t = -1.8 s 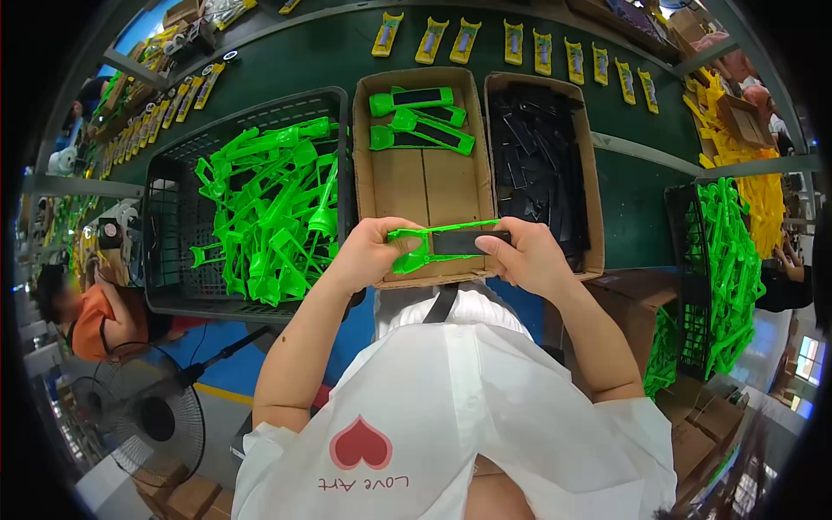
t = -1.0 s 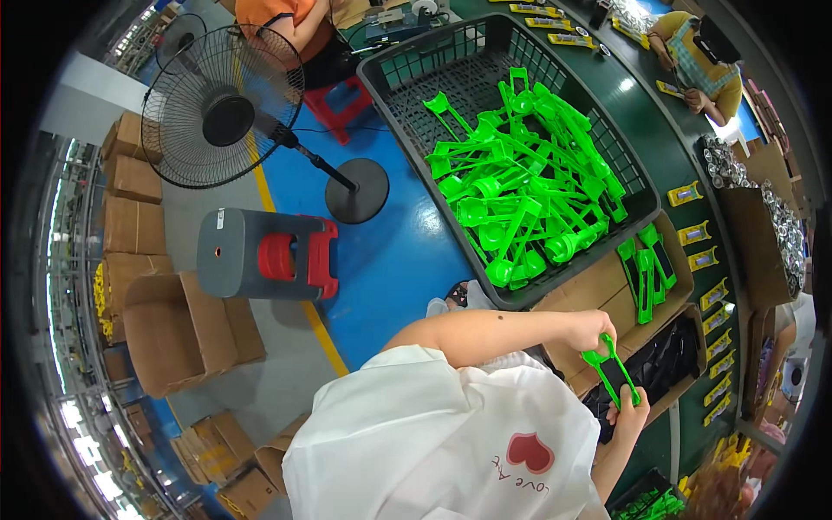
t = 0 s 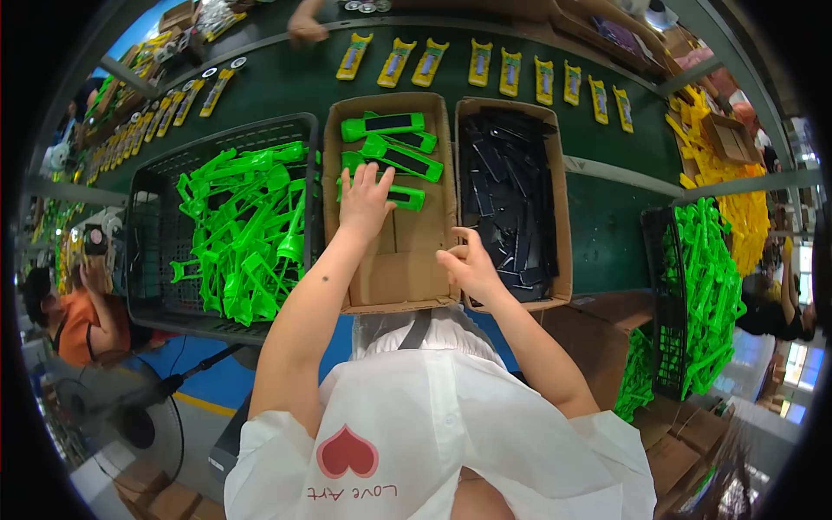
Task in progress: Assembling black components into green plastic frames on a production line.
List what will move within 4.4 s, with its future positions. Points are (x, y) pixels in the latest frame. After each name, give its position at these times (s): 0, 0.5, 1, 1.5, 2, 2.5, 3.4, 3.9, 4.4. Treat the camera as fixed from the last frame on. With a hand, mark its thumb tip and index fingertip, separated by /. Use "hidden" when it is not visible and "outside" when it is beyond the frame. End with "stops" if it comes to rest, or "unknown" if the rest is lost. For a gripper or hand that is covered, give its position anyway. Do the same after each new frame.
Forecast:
stack of grey and red plastic stools: (230, 445) (230, 445) (230, 445) (234, 481) (260, 458) (280, 447) (232, 412) stops
black rectangular panel: hidden hidden hidden hidden hidden hidden hidden (500, 255) (458, 255)
left hand: (390, 201)/(387, 170) (285, 401)/(265, 405) (283, 467)/(300, 464) (276, 481)/(292, 472) (315, 447)/(312, 429) (345, 413)/(351, 417) (275, 265)/(271, 253) (273, 179)/(268, 173) (239, 181)/(236, 167)
right hand: (439, 256)/(452, 235) (411, 275)/(423, 271) (376, 253)/(388, 246) (351, 238)/(357, 232) (318, 234)/(321, 228) (421, 260)/(423, 255) (469, 254)/(483, 251) (491, 264)/(498, 266) (461, 273)/(464, 269)

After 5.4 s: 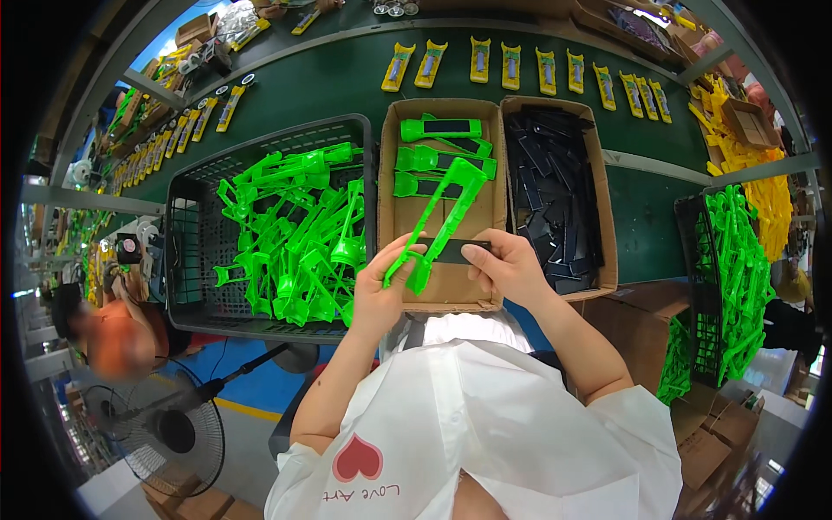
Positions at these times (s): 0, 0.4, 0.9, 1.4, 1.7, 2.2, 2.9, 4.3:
green plastic frame: (438, 221) (450, 213) (403, 215) (420, 270) (421, 269) (431, 268) (459, 268) (437, 204)
black rectangular panel: (455, 251) (445, 245) (463, 242) (437, 267) (435, 266) (438, 266) (464, 269) (443, 205)
left hand: (412, 259)/(422, 246) (410, 266)/(413, 232) (383, 265)/(389, 243) (392, 273)/(400, 269) (391, 268)/(398, 266) (401, 272)/(407, 265) (466, 269)/(450, 266) (357, 252)/(374, 238)
right hand: (465, 248)/(465, 256) (457, 251)/(454, 257) (481, 244)/(480, 256) (453, 263)/(456, 266) (452, 263)/(458, 267) (458, 258)/(493, 252) (468, 268)/(493, 259) (478, 241)/(474, 231)

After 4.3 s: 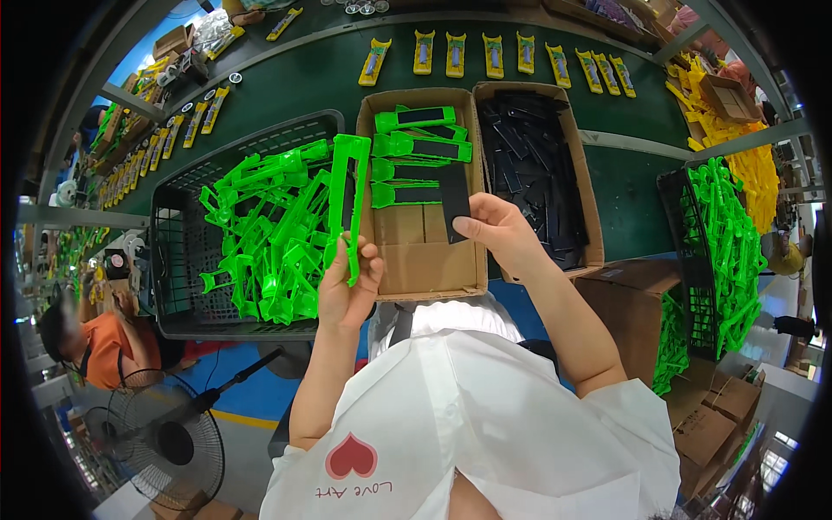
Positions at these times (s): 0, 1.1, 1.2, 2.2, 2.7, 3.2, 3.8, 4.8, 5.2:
green plastic frame: (347, 205) (390, 247) (391, 250) (411, 247) (436, 244) (416, 214) stops
black rectangular panel: (455, 203) (412, 252) (411, 253) (420, 245) (442, 245) (428, 215) stops
green plastic frame: hidden hidden hidden hidden hidden hidden hidden (299, 185) (389, 210)
black rectangular panel: hidden hidden hidden hidden hidden hidden hidden (513, 195) (480, 207)
left hand: (336, 245)/(352, 230) (364, 258)/(369, 245) (365, 259)/(370, 247) (385, 252)/(390, 246) (425, 246)/(426, 239) (412, 216)/(414, 186) (292, 209)/(285, 208) (299, 192)/(298, 174) (402, 212)/(397, 206)
right hand: (456, 224)/(452, 215) (438, 245)/(455, 261) (437, 245)/(452, 259) (443, 239)/(466, 233) (445, 247)/(471, 237) (538, 179)/(538, 156) (538, 179)/(525, 150) (507, 186)/(508, 194) (488, 202)/(484, 203)

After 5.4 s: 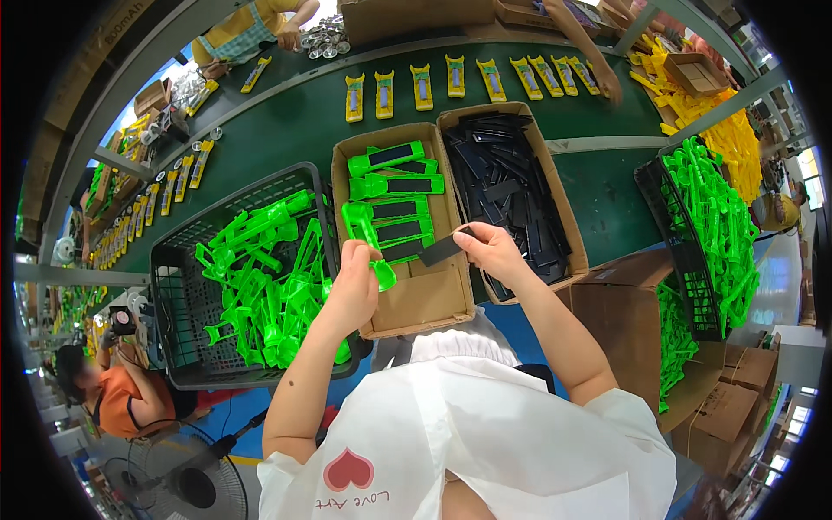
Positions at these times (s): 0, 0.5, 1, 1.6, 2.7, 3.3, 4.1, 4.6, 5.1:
green plastic frame: (369, 243) (409, 274) (404, 284) (412, 286) (402, 272) stops
black rectangular panel: (447, 247) (426, 277) (419, 280) (420, 284) (406, 270) stops
green plastic frame: hidden hidden hidden hidden hidden (217, 239) (421, 238) (445, 243) (402, 254)
black rectangular panel: hidden hidden hidden hidden hidden (492, 223) (445, 254) (445, 260) (444, 266)
left hand: (375, 271)/(374, 253) (387, 291)/(395, 281) (378, 290)/(386, 286) (386, 294)/(391, 286) (372, 248)/(361, 245) (227, 260)/(224, 258) (389, 260)/(396, 251) (410, 267)/(421, 265) (379, 270)/(385, 260)
right hand: (457, 237)/(457, 241) (440, 275)/(445, 281) (432, 278)/(438, 283) (431, 280)/(456, 274) (495, 246)/(510, 239) (483, 231)/(488, 229) (471, 249)/(473, 256) (421, 252)/(420, 254) (457, 261)/(462, 270)

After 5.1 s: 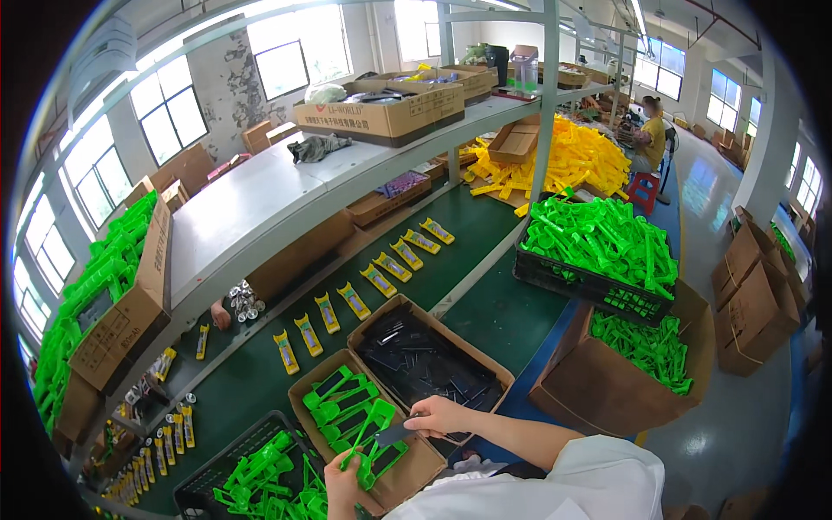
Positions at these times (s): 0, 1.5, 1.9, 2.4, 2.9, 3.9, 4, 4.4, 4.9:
green plastic frame: (368, 439) (406, 432) (394, 466) (380, 454) stops
black rectangular panel: (397, 433) (411, 438) (403, 472) (393, 460) (393, 460) (393, 460) (393, 460) hidden hidden
green plastic frame: hidden hidden hidden hidden hidden (358, 435) (351, 431) (382, 448) (383, 452)
black rectangular panel: hidden hidden hidden hidden (455, 389) (393, 428) (392, 426) (391, 440) (387, 446)
left hand: (358, 457)/(359, 449) (404, 453)/(397, 453) (402, 475)/(398, 471) (349, 467)/(345, 462) outside/(349, 518) (353, 459)/(353, 453) (351, 458)/(353, 451) (373, 459)/(377, 454) (371, 461)/(377, 458)
right hand: (404, 426)/(414, 429) (418, 433)/(429, 421) (431, 433)/(423, 422) (434, 345)/(439, 346) (450, 382)/(453, 382) (407, 420)/(416, 421) (407, 418)/(417, 420) (406, 430)/(411, 432) (405, 438)/(422, 425)

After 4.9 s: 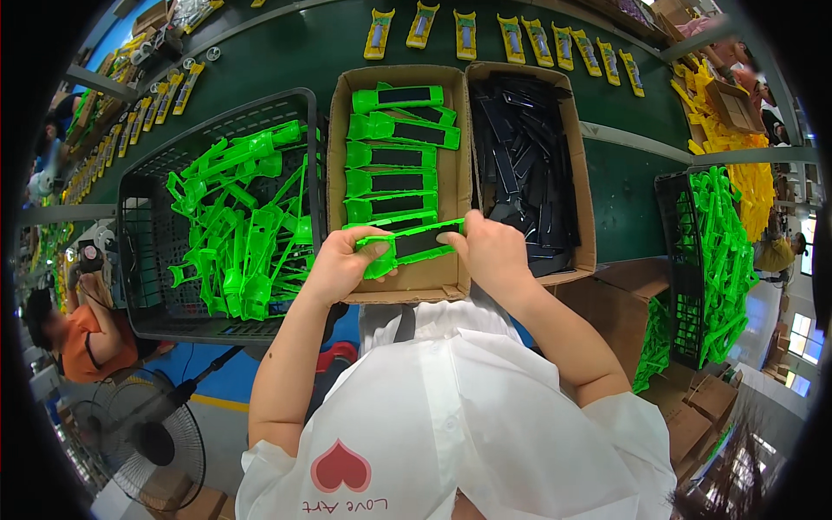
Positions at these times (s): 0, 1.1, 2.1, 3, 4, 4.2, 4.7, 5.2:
black rectangular panel: (424, 240) (421, 239) (402, 229) hidden hidden hidden hidden hidden
green plastic frame: hidden hidden (313, 184) (389, 205) (405, 249) (413, 250) (424, 251) (408, 238)
black rectangular panel: hidden (504, 163) (456, 209) (412, 235) (418, 243) (421, 247) (432, 251) (421, 237)
left hand: (387, 243)/(394, 242) (400, 231)/(405, 224) (290, 227)/(310, 216) (364, 243)/(385, 236) (379, 250)/(383, 244) (382, 255)/(386, 247) (424, 252)/(412, 250) (403, 226)/(399, 206)
right hand: (444, 240)/(474, 238) (497, 180)/(514, 174) (446, 216)/(442, 213) (437, 223)/(436, 233) (440, 240)/(471, 235) (442, 246)/(459, 237) (438, 250)/(467, 242) (501, 187)/(520, 177)

